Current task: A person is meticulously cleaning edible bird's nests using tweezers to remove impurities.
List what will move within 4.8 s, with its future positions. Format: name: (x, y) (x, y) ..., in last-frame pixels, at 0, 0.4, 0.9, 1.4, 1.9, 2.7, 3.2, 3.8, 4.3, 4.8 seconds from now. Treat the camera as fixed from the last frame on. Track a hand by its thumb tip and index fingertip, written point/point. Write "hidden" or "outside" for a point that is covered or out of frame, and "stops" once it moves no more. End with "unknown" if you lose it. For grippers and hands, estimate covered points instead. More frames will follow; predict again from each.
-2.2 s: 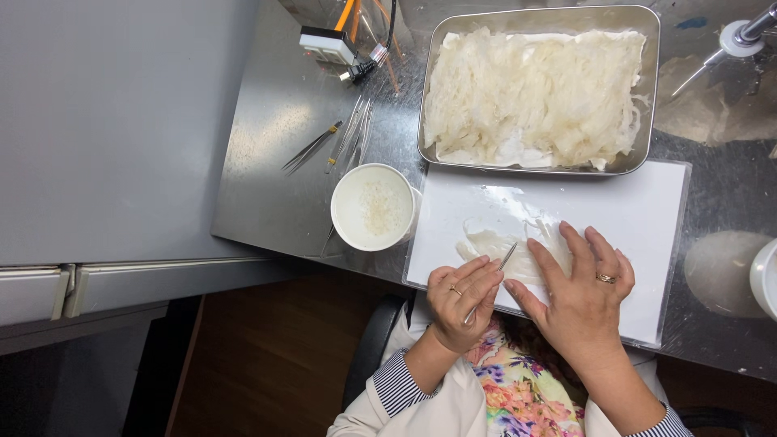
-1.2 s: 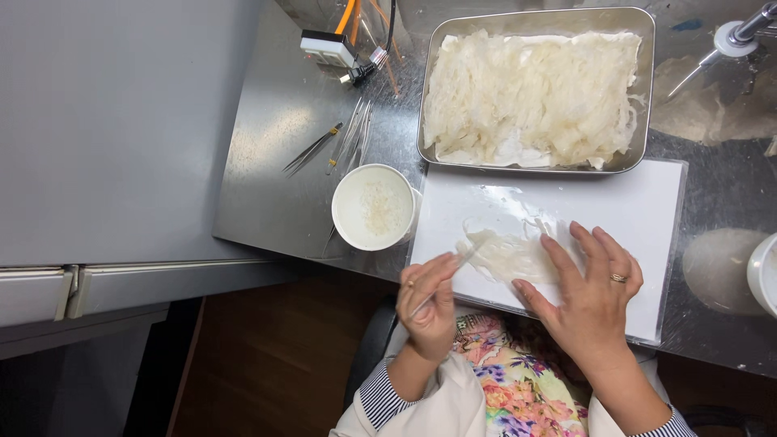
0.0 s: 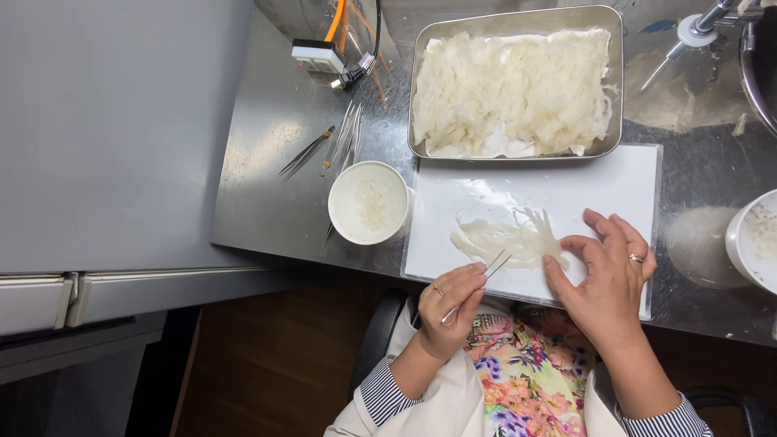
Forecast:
silver metal tweezers: (475, 286) (487, 288) (489, 284) (487, 283) (489, 283) (377, 274) (385, 283) (449, 238) (477, 223) (486, 219)
small wet piece of bird's nest: (507, 242) (507, 242) (507, 242) (507, 242) (507, 242) (507, 242) (507, 242) (516, 241) (518, 236) (520, 225)
left hand: (480, 289)/(483, 279) (491, 291)/(497, 281) (493, 287)/(498, 277) (490, 284)/(497, 277) (493, 284)/(500, 276) (383, 272)/(382, 260) (393, 283)/(392, 268) (466, 246)/(468, 216) (479, 245)/(477, 222) (477, 228)/(471, 220)
right hand: (548, 263)/(562, 251) (532, 261)/(564, 248) (533, 259)/(564, 247) (534, 259)/(565, 245) (535, 258)/(566, 245) (548, 266)/(564, 247) (543, 257)/(561, 250) (558, 246)/(565, 234) (553, 248)/(555, 227) (557, 231)/(553, 220)

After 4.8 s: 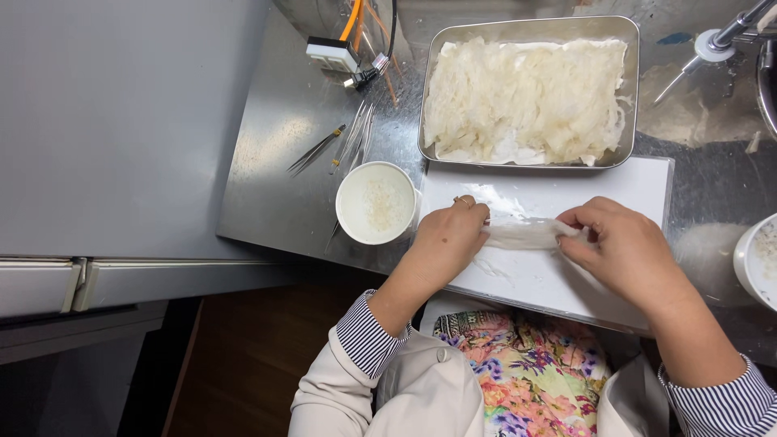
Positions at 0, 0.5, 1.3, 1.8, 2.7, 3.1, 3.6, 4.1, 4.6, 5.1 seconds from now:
silver metal tweezers: (492, 226) (480, 250) (443, 234) (442, 250) (454, 271) (461, 274) (467, 274) stops
small wet piece of bird's nest: (526, 233) (522, 244) (507, 239) (507, 239) (494, 235) stops
left hand: (483, 234)/(477, 225) (478, 253)/(479, 245) (457, 234)/(466, 250) (432, 250)/(449, 243) (462, 270)/(464, 261) (467, 276)/(472, 267) (475, 275)/(479, 267) stops
right hand: (563, 241)/(559, 230) (557, 282)/(549, 262) (537, 264)/(540, 231) (516, 276)/(528, 238) (512, 249)/(506, 226) (508, 246)/(509, 238) stops

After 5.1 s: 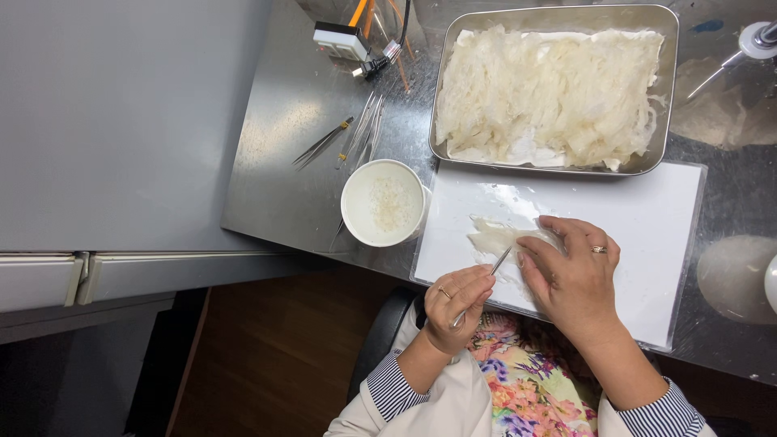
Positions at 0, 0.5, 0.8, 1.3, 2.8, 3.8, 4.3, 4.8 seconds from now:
silver metal tweezers: (482, 285) (479, 285) (479, 284) (482, 284) (475, 280) (456, 292) (484, 285) (484, 286)
left hand: (490, 288)/(494, 280) (485, 287)/(491, 279) (484, 289)/(491, 279) (488, 287)/(494, 279) (478, 282)/(486, 277) (466, 294)/(467, 283) (489, 289)/(493, 280) (489, 287)/(495, 279)

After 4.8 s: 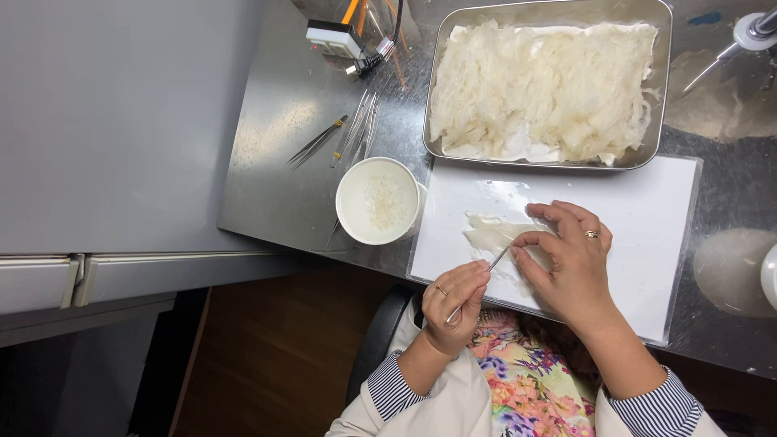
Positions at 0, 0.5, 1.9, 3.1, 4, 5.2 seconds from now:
silver metal tweezers: (478, 283) (477, 282) (471, 289) (478, 284) (477, 285) (360, 267)
left hand: (483, 285)/(489, 276) (481, 285)/(488, 277) (479, 290)/(483, 282) (483, 287)/(489, 278) (481, 286)/(487, 278) (368, 264)/(364, 254)
right hand: (515, 250)/(520, 246) (516, 250)/(520, 246) (515, 251)/(518, 248) (516, 251)/(519, 249) (516, 252)/(519, 249) (543, 246)/(538, 239)

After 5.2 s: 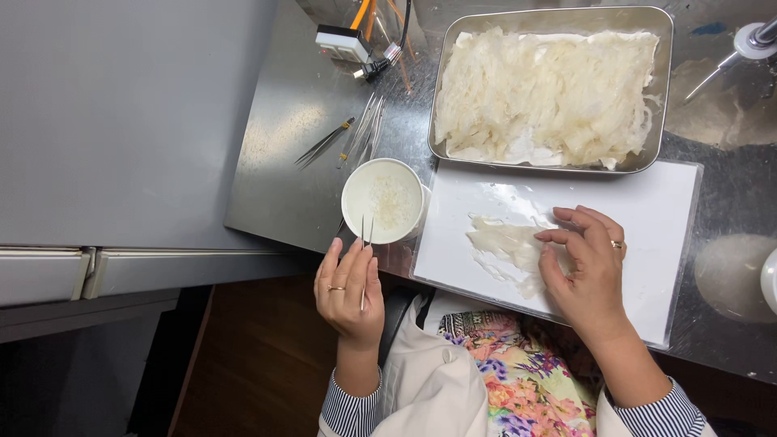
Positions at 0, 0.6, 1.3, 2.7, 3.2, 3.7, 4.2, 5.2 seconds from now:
silver metal tweezers: (365, 263) (488, 287) (493, 292) (509, 286) (508, 285) (498, 283) (358, 260) (541, 313)
left hand: (374, 260)/(370, 251) (495, 292)/(498, 282) (499, 297)/(502, 286) (513, 286)/(519, 277) (512, 286)/(520, 277) (501, 283)/(510, 275) (363, 254)/(360, 247) (551, 317)/(557, 310)
right hand: (546, 247)/(541, 240) (550, 271)/(557, 259) (526, 283)/(565, 244) (549, 272)/(563, 260) (549, 271)/(563, 261) (556, 273)/(570, 258) (566, 281)/(581, 253) (585, 268)/(586, 259)

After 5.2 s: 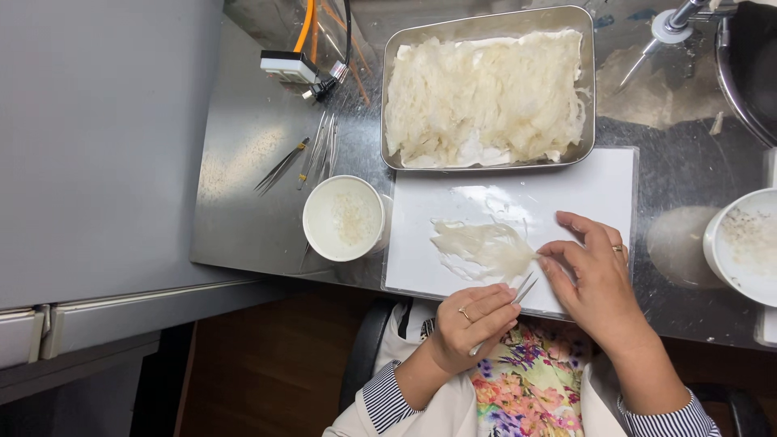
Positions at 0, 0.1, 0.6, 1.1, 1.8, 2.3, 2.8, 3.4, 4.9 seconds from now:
silver metal tweezers: (504, 313) (505, 310) (498, 301) (482, 291) (469, 285) (475, 281) stops
left hand: (514, 316)/(518, 309) (511, 311)/(518, 303) (502, 305)/(508, 296) (486, 294)/(491, 284) (472, 287)/(475, 277) (482, 282)/(486, 272) stops
right hand: (543, 262)/(543, 253) (542, 259)/(542, 251) (539, 254)/(541, 252) (525, 262)/(527, 250) (504, 258)/(511, 237) (508, 251)/(513, 242) stops

